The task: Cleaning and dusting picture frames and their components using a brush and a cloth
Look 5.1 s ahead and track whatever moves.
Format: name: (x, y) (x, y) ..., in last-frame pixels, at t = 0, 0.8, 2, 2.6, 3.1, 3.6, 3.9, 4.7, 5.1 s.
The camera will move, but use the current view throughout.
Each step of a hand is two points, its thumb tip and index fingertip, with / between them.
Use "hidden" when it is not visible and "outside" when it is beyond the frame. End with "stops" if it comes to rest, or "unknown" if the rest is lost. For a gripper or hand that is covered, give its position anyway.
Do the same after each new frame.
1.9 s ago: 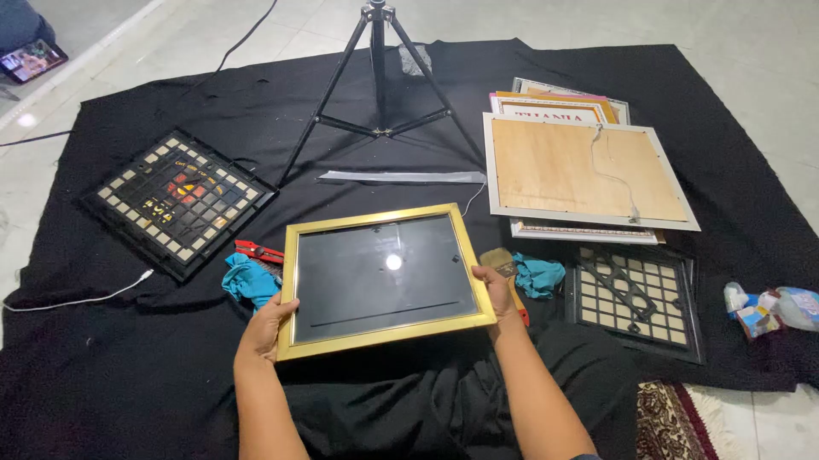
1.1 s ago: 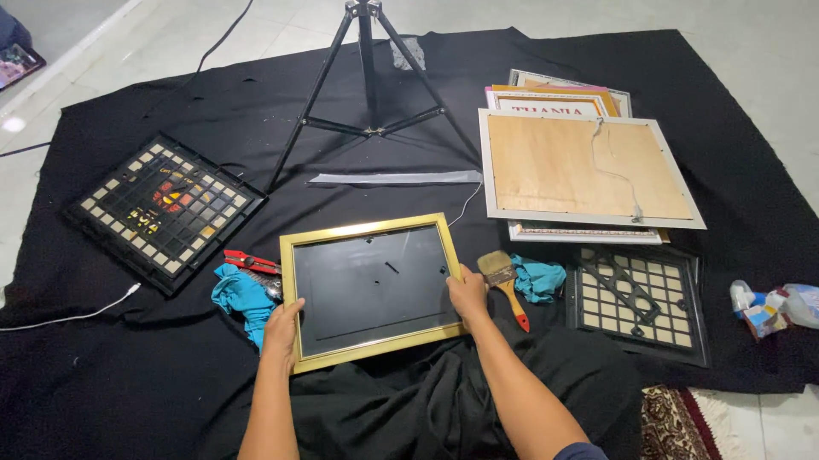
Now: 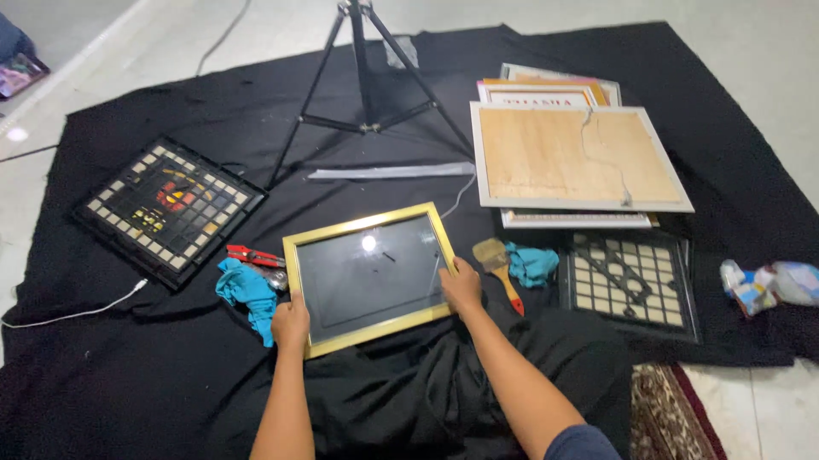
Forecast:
gold picture frame with black back: (369, 277) (380, 278) (381, 277) (381, 275) (381, 278) (383, 280) (397, 286) (382, 295) (382, 295)
wooden paintbrush with red-tipped handle: (500, 271) (502, 276) (494, 255) (491, 254) (498, 263) (468, 279) (455, 300) (462, 312) (470, 330)
left hand: (297, 291)/(301, 309) (316, 313)/(309, 313) (303, 305)/(312, 308) (309, 306)/(307, 309) (314, 310)/(289, 303) (351, 327)/(332, 310) (388, 354)/(380, 345) (460, 394)/(442, 403) (472, 407)/(458, 414)
right hand: (440, 271)/(453, 260) (495, 298)/(509, 286) (485, 277)/(482, 278) (483, 278)/(482, 280) (489, 281)/(489, 283) (452, 285)/(458, 287) (443, 314)/(446, 312) (453, 325)/(457, 314) (461, 337)/(473, 309)

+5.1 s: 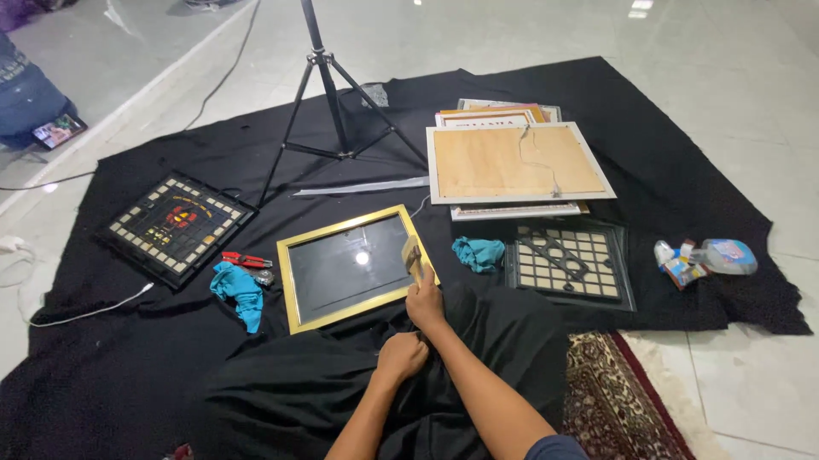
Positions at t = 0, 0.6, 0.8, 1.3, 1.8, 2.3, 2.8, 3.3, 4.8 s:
gold picture frame with black back: (354, 267) (354, 267) (354, 267) (354, 267) (369, 265) (370, 264) (370, 260) (370, 268) (375, 271)
wooden paintbrush with red-tipped handle: (415, 266) (432, 272) (426, 269) (391, 293) (366, 263) (395, 228) (294, 243) (393, 214) (323, 275)
left hand: (425, 340)/(416, 351) (437, 350)/(420, 358) (437, 353)/(421, 362) (315, 280)/(308, 278) (309, 291)/(288, 288) (298, 291)/(285, 284) (294, 288)/(283, 281) (300, 289)/(288, 284) (306, 280)/(294, 290)
right hand: (416, 286)/(426, 264) (433, 298)/(427, 282) (415, 305)/(419, 274) (391, 297)/(394, 283) (358, 269)/(366, 264) (396, 223)/(401, 226) (293, 242)/(292, 241) (394, 206)/(395, 211) (321, 286)/(320, 271)

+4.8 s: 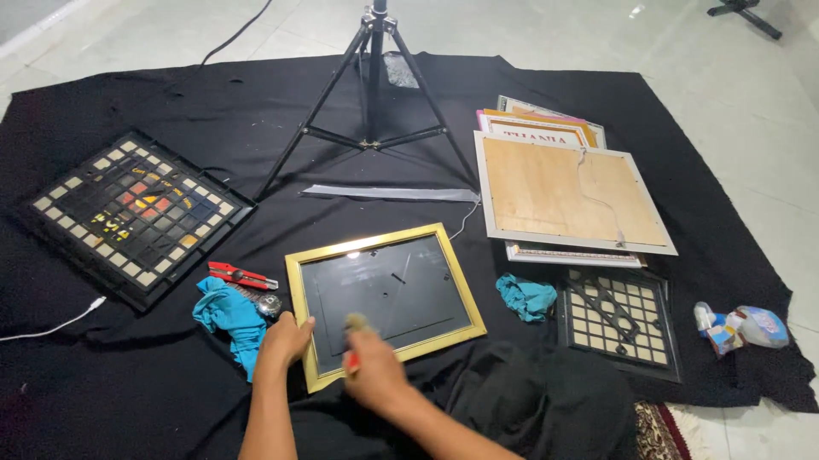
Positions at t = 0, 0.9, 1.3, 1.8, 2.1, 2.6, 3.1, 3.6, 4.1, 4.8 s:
gold picture frame with black back: (383, 302) (383, 293) (377, 294) (381, 297) (377, 296) (383, 291) stops
wooden paintbrush with red-tipped handle: (354, 342) (327, 269) (390, 236) (454, 255) (484, 320) (375, 345) (314, 301) (347, 236) (387, 291) (326, 301)
left hand: (309, 321)/(291, 330) (311, 329)/(290, 316) (310, 326)/(289, 319) (314, 328)/(292, 325) (313, 327)/(290, 323) (296, 321)/(296, 323) (294, 323)/(297, 323) (306, 332)/(287, 322) (318, 328)/(282, 315) (305, 329)/(282, 317)
right hand: (352, 358)/(349, 335) (327, 275)/(318, 272) (395, 230)/(392, 230) (456, 252)/(457, 258) (483, 315)/(488, 324) (368, 361)/(372, 358) (312, 297)/(314, 296) (351, 232)/(344, 228) (386, 305)/(379, 298) (326, 293)/(331, 301)

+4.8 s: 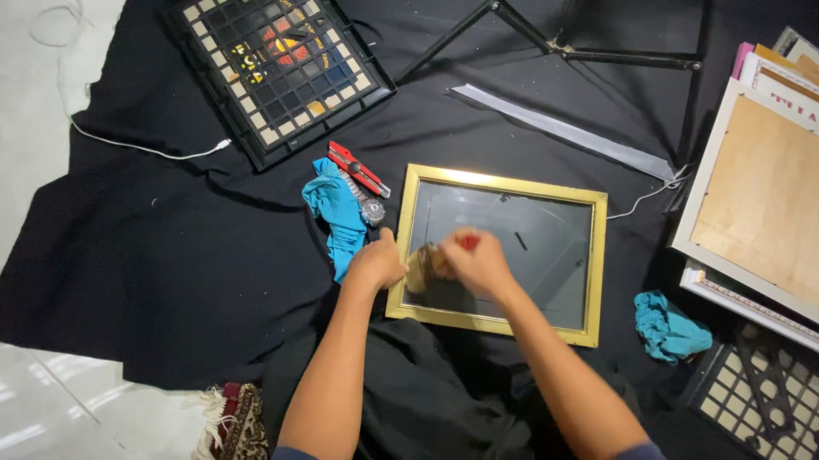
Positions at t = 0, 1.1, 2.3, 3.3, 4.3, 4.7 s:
gold picture frame with black back: (499, 250) (501, 256) (508, 280) (496, 261) (495, 268) (497, 268)
wooden paintbrush with red-tipped handle: (438, 258) (535, 218) (516, 354) (598, 325) (505, 316) (457, 317)
left hand: (402, 265)/(382, 240) (404, 263)/(393, 242) (487, 349)/(505, 301) (441, 299)/(417, 274) (407, 286)/(399, 281) (411, 289)/(401, 281)
right hand: (441, 250)/(443, 260) (545, 219)/(540, 214) (504, 349)/(506, 338) (584, 322)/(594, 324) (501, 311)/(509, 314) (451, 310)/(455, 302)

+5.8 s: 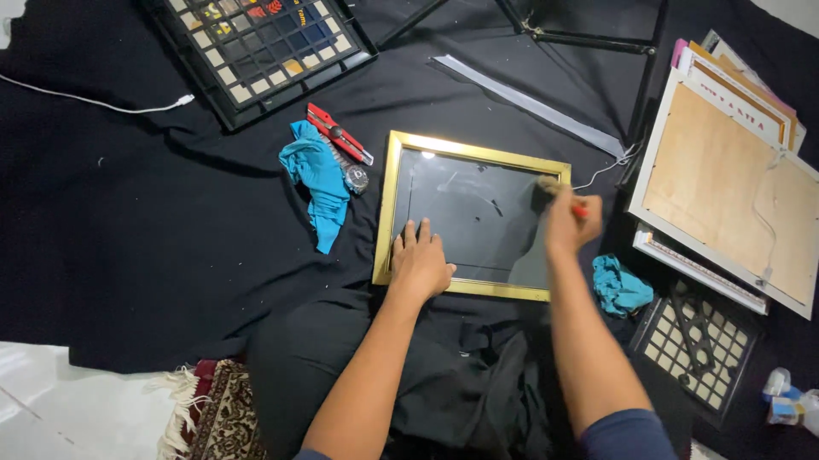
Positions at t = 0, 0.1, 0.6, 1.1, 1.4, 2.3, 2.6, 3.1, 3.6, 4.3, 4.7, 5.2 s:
gold picture frame with black back: (473, 215) (476, 216) (477, 223) (480, 227) (478, 226) (476, 229) (485, 231) (480, 228) (481, 228) (485, 223) (482, 225) (493, 227)
wooden paintbrush with red-tipped handle: (562, 197) (532, 193) (434, 190) (500, 268) (549, 266) (536, 242) (412, 236) (560, 225) (487, 203) (423, 175) (570, 224) (588, 281)
left hand: (453, 268)/(432, 239) (454, 269)/(434, 240) (403, 221)/(407, 216) (408, 225)/(401, 212) (410, 219)/(391, 211) (411, 205)/(394, 215) (387, 197)/(394, 216) (405, 198)/(393, 213) (405, 199)/(392, 213) (400, 226)/(391, 210) (399, 223)/(383, 210) (411, 238)/(381, 235)
right hand: (564, 190)/(569, 201) (536, 190)/(535, 199) (425, 197)/(433, 195) (501, 277)/(503, 270) (546, 285)/(547, 273) (536, 254)/(532, 246) (407, 250)/(401, 242) (557, 231)/(558, 227) (488, 207)/(492, 202) (425, 167)/(428, 158) (574, 226)/(578, 217) (584, 288)/(603, 282)

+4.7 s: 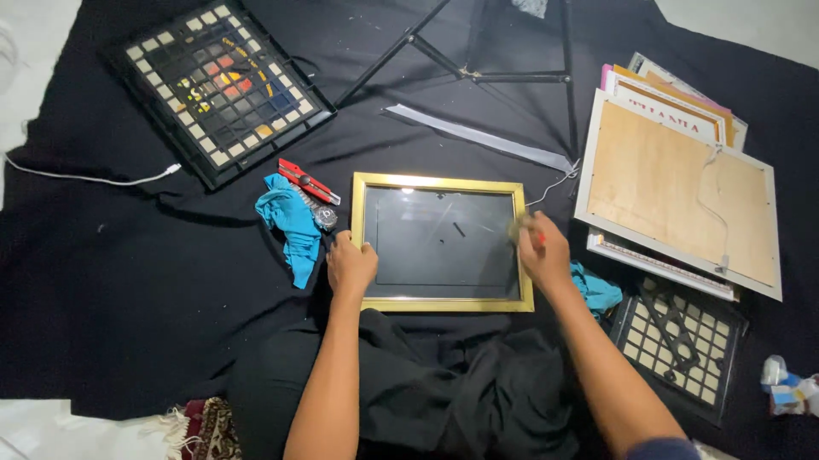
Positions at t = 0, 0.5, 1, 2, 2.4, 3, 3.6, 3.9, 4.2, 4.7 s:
gold picture frame with black back: (440, 240) (450, 241) (450, 242) (451, 246) (476, 270) (449, 307) (462, 301) (455, 291) (448, 276) (444, 264)
wooden paintbrush with red-tipped handle: (527, 233) (560, 287) (567, 322) stops
left hand: (364, 246)/(351, 237) (376, 258)/(351, 259) (368, 244)/(353, 253) (358, 222)/(360, 253) (329, 242)/(353, 246) (350, 261)/(352, 237) (355, 272)/(356, 269) (363, 273)/(361, 262) (372, 274)/(358, 253) (375, 263)/(357, 247)
right hand: (520, 231)/(522, 222) (546, 289)/(567, 283) (518, 274)/(525, 273) (545, 249)/(528, 264) (614, 279)/(573, 257) (572, 324)/(569, 292) (560, 321)/(570, 276) (540, 304)/(546, 257) (530, 289)/(537, 248) (519, 270)/(532, 240)

